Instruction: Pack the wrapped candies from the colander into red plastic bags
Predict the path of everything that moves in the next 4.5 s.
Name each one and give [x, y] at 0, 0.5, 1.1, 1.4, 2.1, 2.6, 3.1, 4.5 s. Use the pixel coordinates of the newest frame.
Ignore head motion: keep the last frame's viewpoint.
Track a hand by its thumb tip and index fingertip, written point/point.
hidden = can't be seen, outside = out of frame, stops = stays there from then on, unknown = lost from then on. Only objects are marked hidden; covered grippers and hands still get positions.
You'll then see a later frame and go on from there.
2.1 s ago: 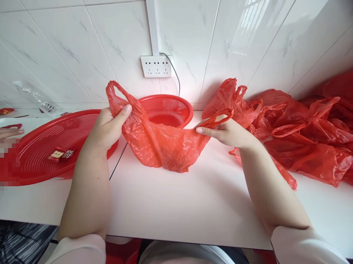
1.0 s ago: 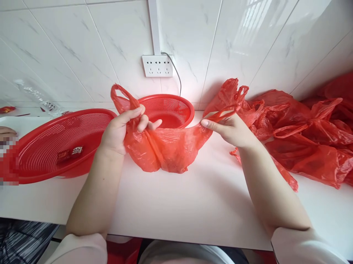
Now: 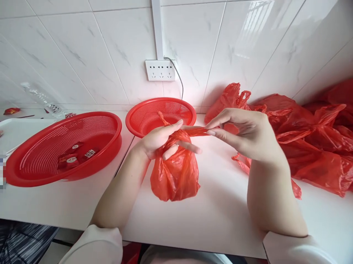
red plastic bag: [175, 172] [181, 155] [182, 145] [188, 143] [198, 141] [209, 151] outside hidden
left hand: [184, 122]/[201, 139] [189, 135]/[190, 140] [179, 123]/[192, 115] [159, 122]/[181, 115] [176, 129]/[188, 127] [186, 144]/[191, 151] [198, 162]/[203, 153] unknown
right hand: [211, 134]/[209, 132] [196, 123]/[185, 122] [206, 120]/[201, 116] [232, 114]/[226, 111] [227, 136]/[222, 120] [217, 152]/[217, 154] [348, 136]/outside [179, 135]/[182, 127]

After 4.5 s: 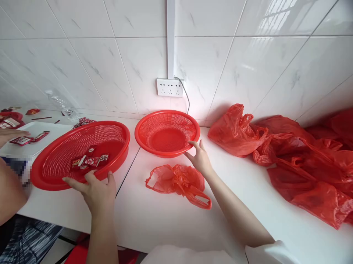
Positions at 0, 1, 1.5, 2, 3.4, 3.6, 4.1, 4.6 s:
red plastic bag: [178, 181] hidden hidden [185, 182] [185, 182] [186, 182] [188, 182] [187, 176]
large red colander: hidden [69, 181] [75, 170] [85, 163] stops
right hand: [184, 152]/[188, 143] [128, 190]/[133, 171] [115, 179]/[118, 167] [155, 208]/[155, 203] [196, 201]/[198, 199] [206, 195]/[205, 191] [197, 194]/[191, 185] [202, 184]/[193, 160]

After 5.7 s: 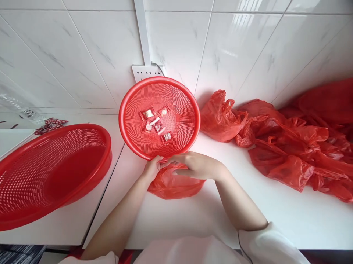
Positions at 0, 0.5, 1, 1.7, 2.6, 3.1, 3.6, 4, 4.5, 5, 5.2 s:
small red colander: [159, 119] [164, 120] [163, 120] [168, 119] [170, 119] [170, 119] [170, 120] [169, 120] [170, 120] stops
red candy with white lettering: [167, 136] [167, 136] [178, 145] [171, 177] stops
red candy with round logo: hidden [181, 139] hidden hidden [179, 156] [186, 174] stops
red and white cartoon candy: [158, 125] [158, 125] [158, 125] [158, 125] [158, 125] [158, 125] [175, 146] [179, 144] [179, 148] [181, 180] [181, 180]
right hand: [177, 173]/[165, 165] [175, 162]/[171, 149] [179, 154]/[173, 141] [176, 149]/[177, 143] [184, 162]/[182, 162] [173, 157]/[169, 143] [176, 155]/[173, 153] [178, 151]/[173, 148] [179, 145]/[181, 154] [176, 157]/[174, 159] [171, 155]/[168, 146]

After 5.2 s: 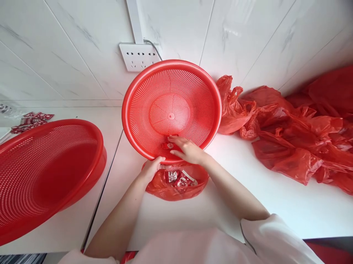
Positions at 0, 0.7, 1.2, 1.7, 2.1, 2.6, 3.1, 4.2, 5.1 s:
small red colander: [172, 112] [171, 113] [167, 112] [174, 113] [173, 113] [158, 99] [148, 96] [152, 100] [146, 122]
red candy with round logo: [170, 146] [174, 149] [189, 167] stops
red and gold candy: [173, 137] [173, 137] [173, 137] [171, 143] [176, 145] [176, 151] hidden [173, 163] [173, 163]
left hand: [166, 158]/[169, 154] [166, 157]/[169, 152] [166, 157]/[169, 154] [167, 158]/[169, 152] [167, 158]/[169, 152] [161, 154]/[161, 147] [157, 152]/[155, 143] [150, 150]/[157, 153] [167, 162]/[169, 162]
right hand: [172, 152]/[168, 142] [177, 148]/[174, 147] [191, 161]/[197, 163] [174, 153]/[171, 140] [175, 149]/[172, 148] [181, 158]/[176, 159] [179, 161]/[178, 162] [187, 139]/[188, 129] [182, 148]/[175, 143]

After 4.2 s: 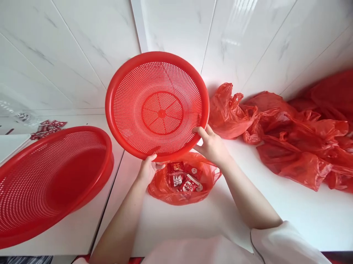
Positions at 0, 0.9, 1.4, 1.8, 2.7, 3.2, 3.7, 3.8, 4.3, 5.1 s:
small red colander: [158, 107] [153, 127] stops
red and white cartoon candy: [189, 185] [189, 185] [190, 184] [192, 173] [188, 171] [187, 171] [189, 168] [189, 168] [189, 170] [190, 176]
left hand: [156, 154]/[162, 157] [172, 165]/[174, 165] [183, 189]/[182, 178] [191, 175]/[190, 170] [190, 171]/[188, 168] [189, 173]/[186, 174] [191, 175]/[188, 175] [192, 176]/[190, 176] [192, 178]/[189, 180] [189, 173]/[189, 178]
right hand: [191, 143]/[192, 134] [186, 152]/[180, 147] [196, 190]/[193, 182] [200, 169]/[198, 170] [190, 174]/[189, 175] [188, 177]/[188, 176] [193, 173]/[193, 176] [195, 171]/[195, 175] [195, 173]/[189, 175] [194, 174]/[190, 176]

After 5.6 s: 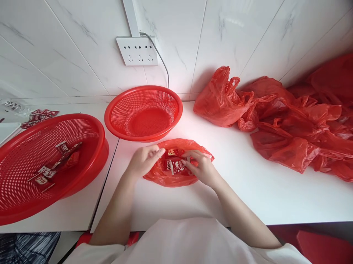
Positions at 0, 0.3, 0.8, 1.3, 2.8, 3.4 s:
red plastic bag: [176, 164] [176, 163] [177, 157] [186, 155] [191, 152] [189, 158]
left hand: [164, 151]/[161, 160] [148, 165]/[140, 170] [139, 152]/[136, 151] [88, 108]/[100, 101] [176, 134]/[186, 136] [170, 141]/[181, 133]
right hand: [185, 161]/[183, 157] [204, 160]/[202, 152] [220, 140]/[217, 135] [262, 95]/[268, 81] [198, 128]/[193, 112] [194, 135]/[189, 129]

